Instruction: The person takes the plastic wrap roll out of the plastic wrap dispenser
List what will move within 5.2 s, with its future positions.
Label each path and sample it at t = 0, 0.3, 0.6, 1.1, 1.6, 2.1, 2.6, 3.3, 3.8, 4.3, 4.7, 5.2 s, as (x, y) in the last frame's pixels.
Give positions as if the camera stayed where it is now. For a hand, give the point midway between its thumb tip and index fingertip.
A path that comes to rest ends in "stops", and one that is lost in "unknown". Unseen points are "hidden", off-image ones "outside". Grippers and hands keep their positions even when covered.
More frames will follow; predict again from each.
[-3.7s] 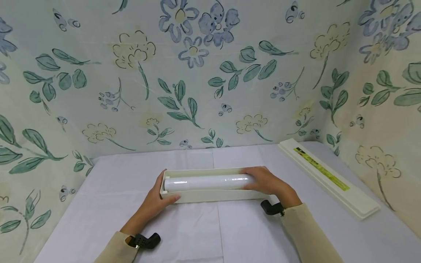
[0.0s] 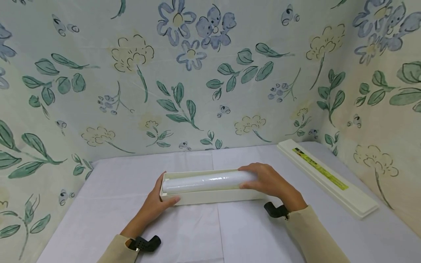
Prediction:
white plastic wrap roll: (213, 181) (213, 181) (213, 181) (213, 180) (214, 180) (214, 180) (220, 177) (222, 173) (227, 168) (232, 165) (235, 162) (239, 160)
right hand: (243, 180) (242, 179) (242, 179) (242, 178) (242, 178) (242, 177) (247, 175) (252, 172) (258, 169) (263, 166) (266, 165) (269, 163)

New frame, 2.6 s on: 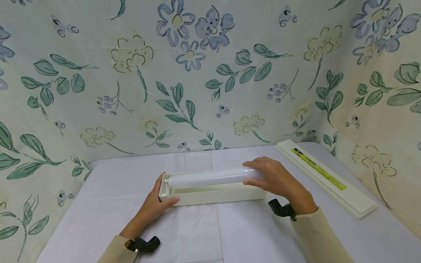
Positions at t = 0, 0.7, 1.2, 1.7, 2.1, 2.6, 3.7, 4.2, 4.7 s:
white plastic wrap roll: (219, 177) (221, 173) (226, 168) (231, 165) (234, 162) (238, 160) (248, 157) (252, 156) (257, 155)
right hand: (246, 175) (251, 172) (256, 169) (261, 166) (265, 165) (268, 163) (275, 161) (278, 161) (283, 160)

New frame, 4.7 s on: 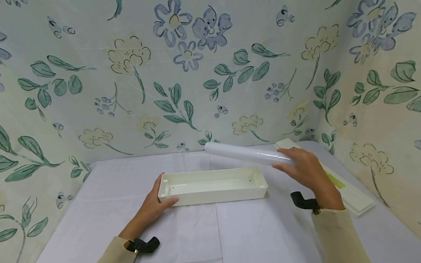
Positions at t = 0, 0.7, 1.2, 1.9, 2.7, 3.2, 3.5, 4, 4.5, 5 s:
white plastic wrap roll: (255, 155) (260, 153) (263, 153) (267, 152) (273, 153) (276, 154) (278, 154) (280, 155) (281, 155) (283, 156)
right hand: (281, 159) (286, 159) (290, 158) (294, 158) (297, 158) (301, 159) (302, 160) (304, 160) (306, 161) (308, 162)

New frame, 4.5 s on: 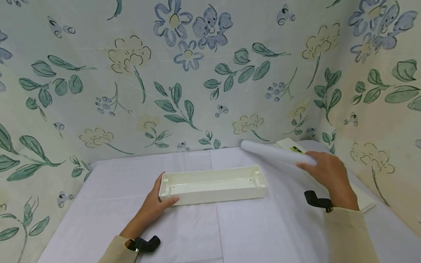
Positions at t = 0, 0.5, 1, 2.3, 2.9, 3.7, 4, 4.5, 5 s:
white plastic wrap roll: (282, 155) (284, 155) (284, 157) (284, 161) (284, 163) (283, 165) stops
right hand: (306, 161) (309, 162) (310, 164) (311, 170) (309, 174) (309, 176) (308, 178) stops

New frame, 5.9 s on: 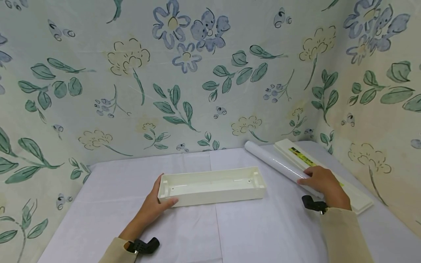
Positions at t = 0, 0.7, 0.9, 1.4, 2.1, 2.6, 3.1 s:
right hand: (307, 180) (306, 179) (306, 178) (305, 176) (300, 171) (294, 169) (288, 165)

